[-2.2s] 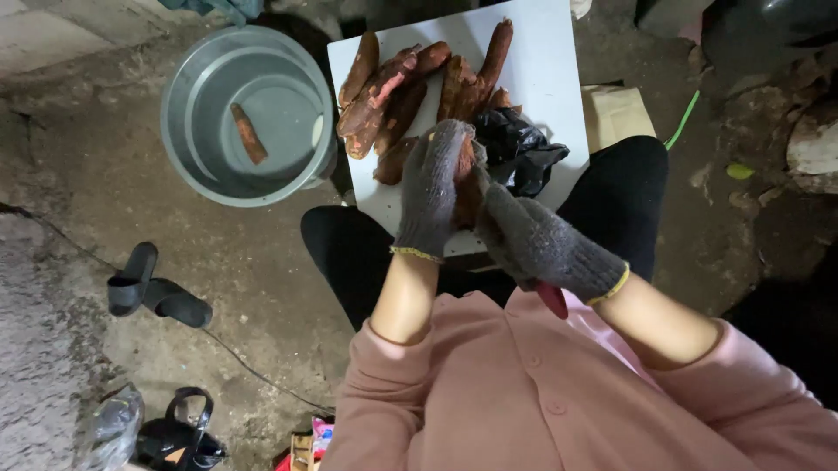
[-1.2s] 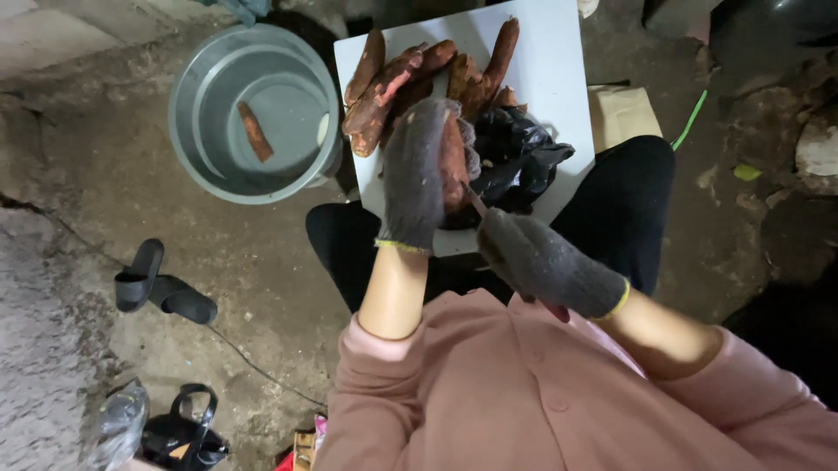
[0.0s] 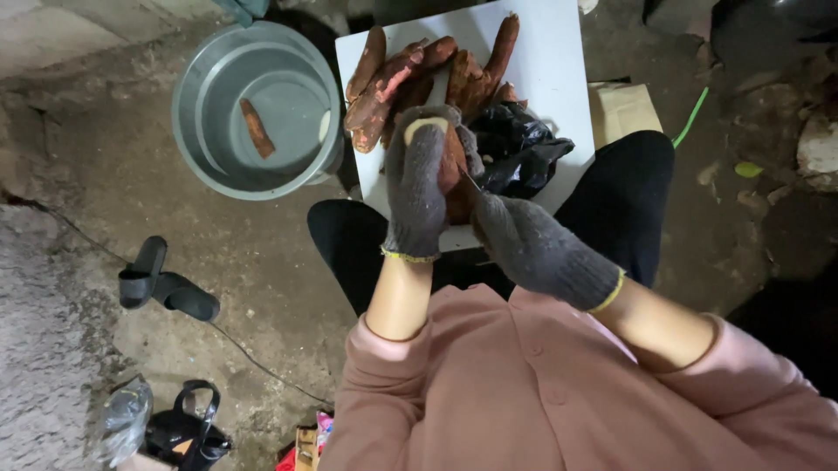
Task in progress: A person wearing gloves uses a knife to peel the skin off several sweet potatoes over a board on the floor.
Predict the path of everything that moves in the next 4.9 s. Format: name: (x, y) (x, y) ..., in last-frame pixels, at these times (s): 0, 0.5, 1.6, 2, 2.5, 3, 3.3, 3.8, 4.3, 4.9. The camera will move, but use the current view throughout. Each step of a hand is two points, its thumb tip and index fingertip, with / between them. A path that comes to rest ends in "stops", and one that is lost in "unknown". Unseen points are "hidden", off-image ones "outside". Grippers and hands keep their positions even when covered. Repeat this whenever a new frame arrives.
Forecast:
thick sweet potato with a cut end: (449, 167) (457, 165) (447, 168) (447, 166) (433, 146) (449, 168) (424, 152) (426, 155) stops
knife with a pink handle: (475, 188) (484, 205) (470, 193) (470, 193) (471, 188) (471, 183) (462, 198) (460, 194) (464, 190) (458, 187)
left hand: (442, 114)/(459, 95) (464, 133)/(471, 119) (436, 138)/(456, 121) (449, 138)/(458, 118) (470, 133)/(453, 117) (424, 150)/(417, 135) (382, 146)/(379, 118) (405, 157)/(393, 140) (390, 125)/(407, 99) (399, 129)/(412, 100)

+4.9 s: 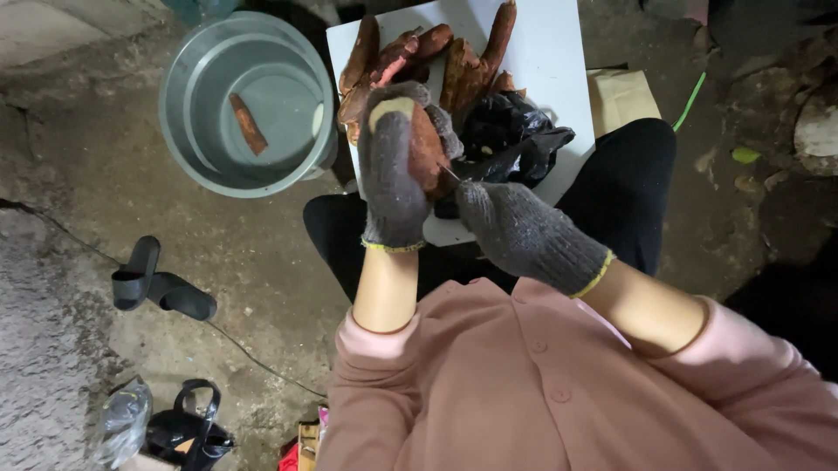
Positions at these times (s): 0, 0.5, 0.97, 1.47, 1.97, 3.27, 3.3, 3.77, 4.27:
thick sweet potato with a cut end: (424, 149) (414, 151) (418, 157) (422, 159) (430, 161) (441, 156) (441, 157) (444, 149) (441, 149)
knife with a pink handle: (456, 179) (448, 177) (451, 182) (451, 182) (456, 174) (467, 173) (467, 173) (476, 170) (478, 176)
left hand: (394, 120)/(407, 89) (368, 123)/(407, 99) (386, 164)/(377, 143) (392, 123)/(422, 102) (411, 129)/(422, 115) (408, 112)/(437, 91) (409, 111)/(441, 96) (412, 113)/(429, 89) (409, 121)/(442, 111)
right hand: (465, 191)/(480, 225) (459, 187)/(470, 226) (464, 193)/(465, 237) (463, 184)/(469, 236) (463, 183)/(465, 226) (485, 178)/(484, 209) (481, 175)/(484, 218) (482, 172)/(497, 230) (482, 179)/(502, 235)

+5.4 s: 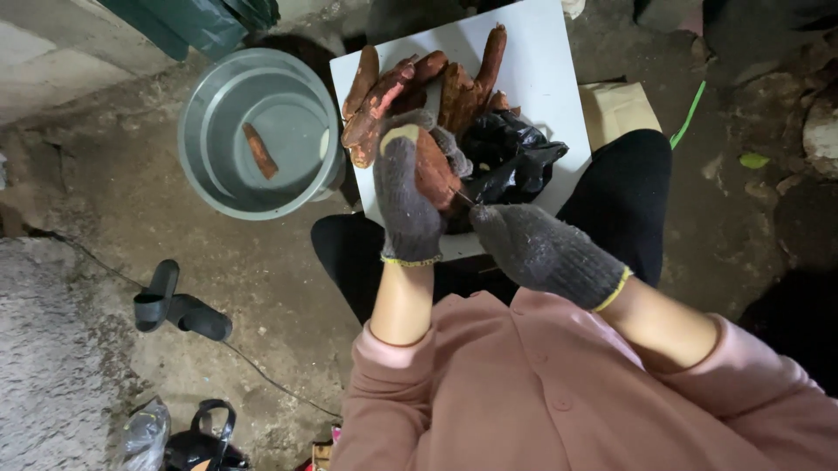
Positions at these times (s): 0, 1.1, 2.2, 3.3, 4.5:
thick sweet potato with a cut end: (431, 169) (419, 164) (416, 168) (417, 173) (410, 181)
left hand: (412, 170)/(425, 170) (412, 109)/(427, 120) (400, 154)/(402, 119) (396, 137)/(370, 133) (364, 100)/(407, 115)
right hand: (478, 211)/(497, 248) (483, 213)/(477, 224) (478, 213)/(490, 240) (466, 217)/(474, 233) (471, 241)/(472, 260)

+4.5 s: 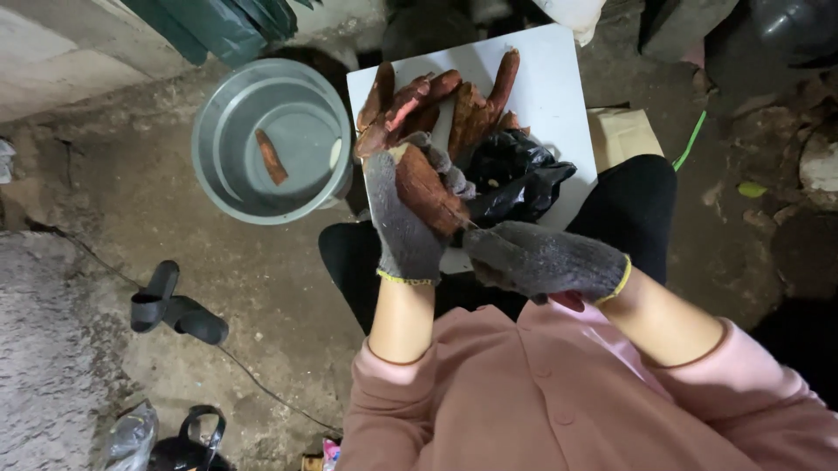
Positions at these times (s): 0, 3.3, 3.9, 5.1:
thick sweet potato with a cut end: (427, 192) (444, 186) (459, 201) (429, 197)
knife with a pink handle: (470, 226) (493, 209) (538, 199) (480, 271)
left hand: (388, 115)/(428, 130) (454, 214)/(462, 230) (432, 80)/(455, 109) (400, 168)/(402, 167)
right hand: (479, 254)/(480, 272) (487, 232)/(486, 257) (479, 230)/(472, 189) (491, 268)/(477, 235)

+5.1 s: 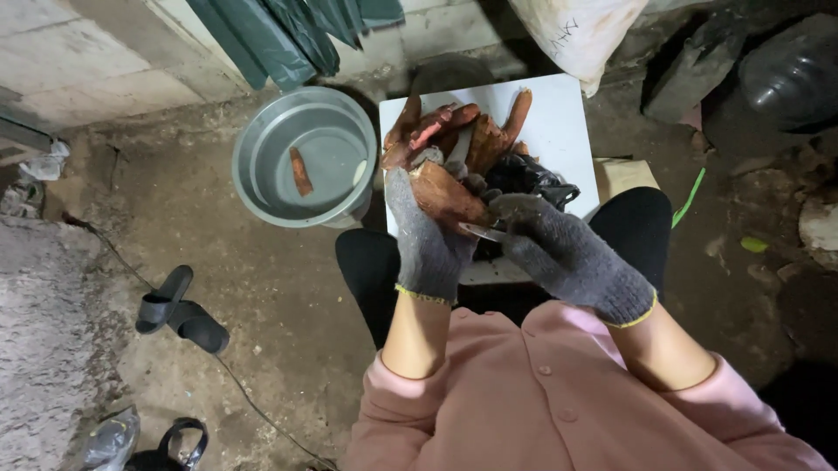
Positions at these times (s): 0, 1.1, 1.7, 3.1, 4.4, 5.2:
knife with a pink handle: (490, 234) (478, 212) (480, 210) (502, 216) (522, 182) (586, 158)
left hand: (422, 169)/(424, 169) (416, 169)/(438, 154) (424, 166)/(447, 164) (426, 164)/(460, 153) (431, 163)/(480, 161) (424, 174)/(455, 172)
right hand: (500, 230)/(489, 204) (496, 213)/(493, 194) (498, 208)/(484, 186) (490, 223)/(485, 204) (490, 207)/(483, 209) (552, 151)/(554, 157)

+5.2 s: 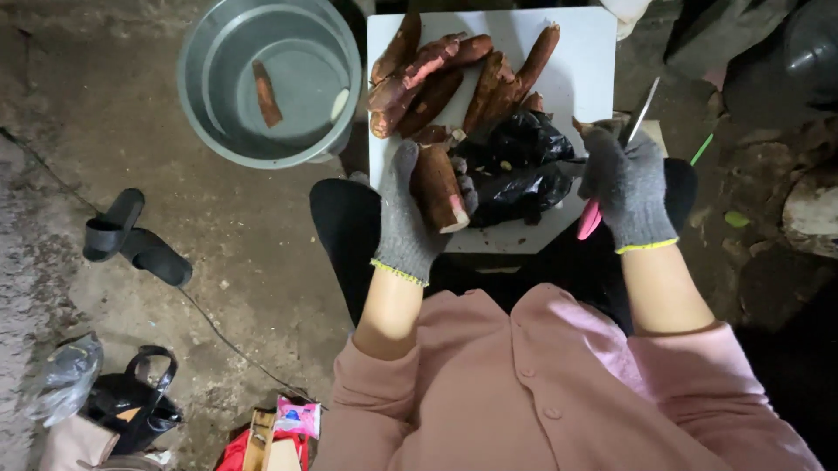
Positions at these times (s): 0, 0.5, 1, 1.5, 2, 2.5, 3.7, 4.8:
thick sweet potato with a cut end: (439, 187) (447, 181) (458, 165) (453, 155) (448, 167) (447, 141) (440, 167) (444, 141)
knife with a pink handle: (626, 147) (551, 188) (481, 169) (504, 185) (484, 189) (494, 174) (484, 213) (478, 169)
left hand: (426, 147)/(466, 150) (427, 163)/(453, 150) (430, 100)/(460, 104) (417, 85)/(450, 103) (424, 131)/(469, 132) (487, 189)/(500, 197) (478, 164)/(500, 134) (418, 134)/(418, 104)
right hand: (586, 132)/(586, 138) (536, 173)/(528, 147) (497, 175)/(488, 136) (493, 173)/(485, 157) (493, 209)/(486, 178) (495, 194)/(486, 167) (512, 226)/(496, 215) (482, 184)/(479, 119)

